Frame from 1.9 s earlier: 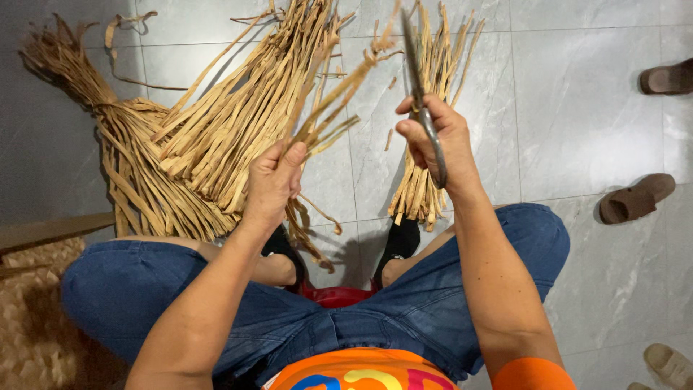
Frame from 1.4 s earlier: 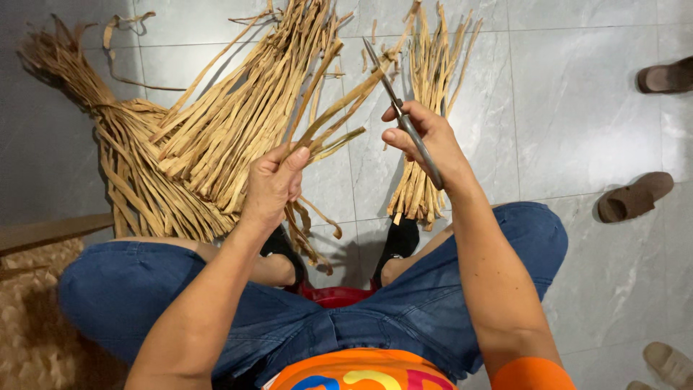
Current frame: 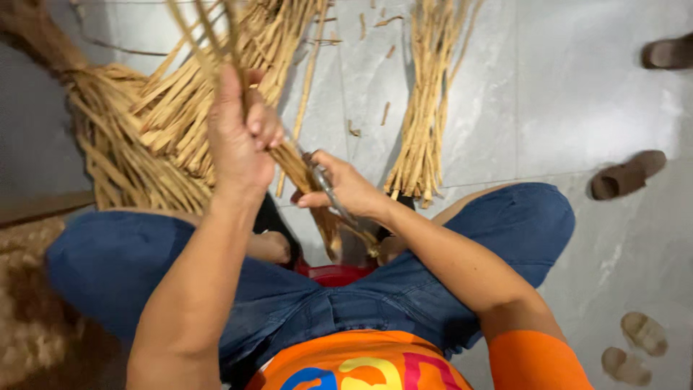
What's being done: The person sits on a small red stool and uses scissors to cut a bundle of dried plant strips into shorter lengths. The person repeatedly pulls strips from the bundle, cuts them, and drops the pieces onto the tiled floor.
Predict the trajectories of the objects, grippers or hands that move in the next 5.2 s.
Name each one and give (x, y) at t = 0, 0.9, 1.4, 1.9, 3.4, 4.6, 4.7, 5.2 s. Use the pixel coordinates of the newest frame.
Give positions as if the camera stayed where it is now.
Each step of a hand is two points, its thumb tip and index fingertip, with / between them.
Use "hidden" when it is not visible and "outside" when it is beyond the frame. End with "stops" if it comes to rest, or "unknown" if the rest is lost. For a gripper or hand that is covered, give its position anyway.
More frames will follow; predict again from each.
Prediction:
metal scissors: (318, 174) (470, 75) (436, 53) (439, 73) (376, 95) (370, 106) (382, 98) (380, 97)
small bunch of dried plant strips: (271, 135) (427, 96) hidden hidden hidden hidden hidden hidden
pair of dried plant strips: hidden hidden hidden hidden (278, 69) (234, 75) (243, 85) (281, 108)
left hand: (224, 75)/(265, 81) (245, 79)/(250, 71) (254, 104)/(246, 96) (244, 138)/(233, 121) (277, 59)/(293, 49) (245, 51)/(266, 57) (263, 65)/(282, 74) (305, 98)/(318, 105)
right hand: (300, 203)/(301, 170) (446, 81)/(470, 77) (420, 89)/(437, 55) (418, 105)/(430, 72) (352, 123)/(368, 101) (355, 140)/(367, 110) (365, 135)/(374, 98) (368, 140)/(373, 106)

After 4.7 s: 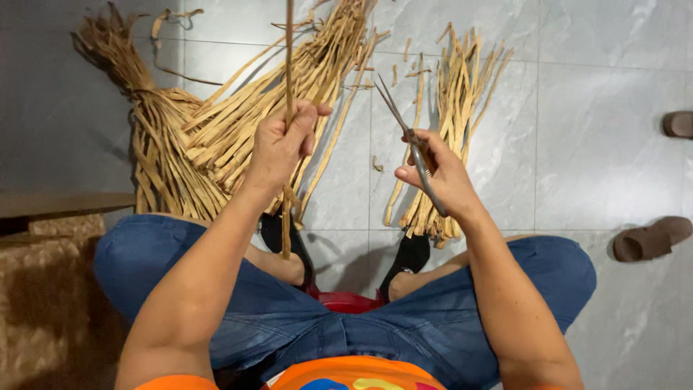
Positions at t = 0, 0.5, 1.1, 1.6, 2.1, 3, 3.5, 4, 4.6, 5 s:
metal scissors: (413, 141) (411, 141) (452, 128) (471, 132) (463, 132) (365, 169) (471, 119) (493, 110) (482, 122) (475, 116)
pair of dried plant strips: (289, 121) (319, 143) (323, 150) (326, 154) (323, 157) (336, 135) (454, 139) hidden hidden hidden
left hand: (312, 107)/(326, 115) (345, 137)/(354, 143) (346, 145)/(352, 150) (339, 157)/(346, 155) (340, 156)/(341, 160) (302, 82)/(294, 63) (289, 111)/(277, 96) (303, 163)/(294, 144) (299, 164)/(288, 155) (300, 146)/(290, 138)
right hand: (394, 172)/(405, 140) (397, 177)/(404, 147) (428, 161)/(439, 122) (445, 174)/(461, 123) (438, 163)/(452, 136) (362, 187)/(367, 172) (460, 128)/(476, 127) (473, 137)/(490, 120) (461, 146)/(474, 128) (454, 144)/(468, 124)

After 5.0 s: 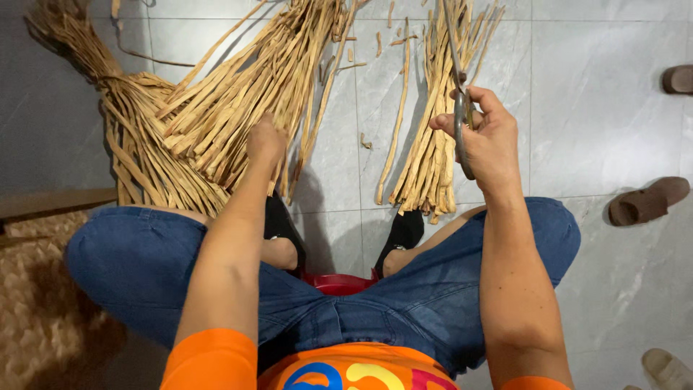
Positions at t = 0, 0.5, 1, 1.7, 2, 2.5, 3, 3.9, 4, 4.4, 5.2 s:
metal scissors: (460, 86) (436, 101) (370, 144) (360, 154) (363, 151) (363, 156) (487, 74) (456, 80) (480, 73) (493, 53) (340, 139)
few long dried plant strips: hidden (299, 108) (300, 102) (271, 95) (250, 75) (195, 57) (284, 96) (288, 103) (288, 104) (300, 118) (298, 100)
left hand: (283, 129)/(272, 120) (302, 130)/(310, 133) (322, 135)/(326, 117) (276, 96)/(276, 64) (215, 44)/(238, 37) outside (293, 98)/(309, 109) (294, 111)/(298, 120) (294, 113)/(299, 121) (303, 130)/(306, 134) (261, 21)/(302, 28)
right hand: (439, 117)/(453, 95) (417, 128)/(427, 106) (358, 169)/(364, 148) (345, 176)/(347, 168) (344, 177)/(351, 168) (359, 181)/(368, 168) (451, 109)/(465, 65) (429, 108)/(439, 86) (446, 94)/(455, 73) (465, 72)/(469, 64) (329, 166)/(335, 143)

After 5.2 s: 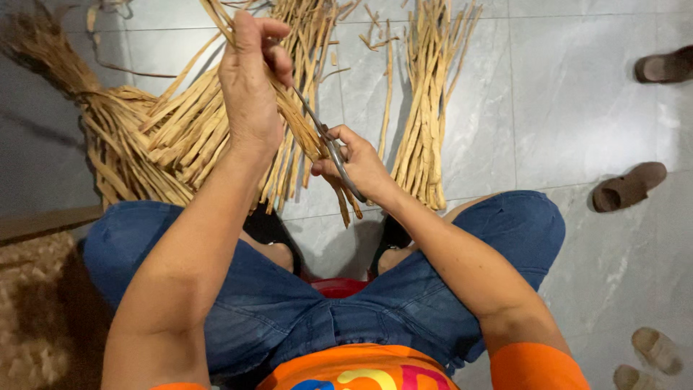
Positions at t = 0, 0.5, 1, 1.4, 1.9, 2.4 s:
metal scissors: (326, 138) (434, 111) (439, 66) (450, 70) (422, 62) (443, 49)
few long dried plant strips: (284, 100) (430, 103) (405, 122) stops
thin dried plant strips: hidden hidden hidden hidden (296, 116) (325, 90)
left hand: (244, 22)/(284, 30) (279, 84)/(272, 79) (288, 127)/(280, 123) (304, 158)/(282, 142) (299, 149)/(292, 144) (332, 88)/(337, 86)
right hand: (317, 165)/(321, 142) (422, 120)/(428, 115) (421, 88)/(432, 77) (427, 100)/(439, 77) (403, 93)/(414, 70) (413, 78)/(429, 55)

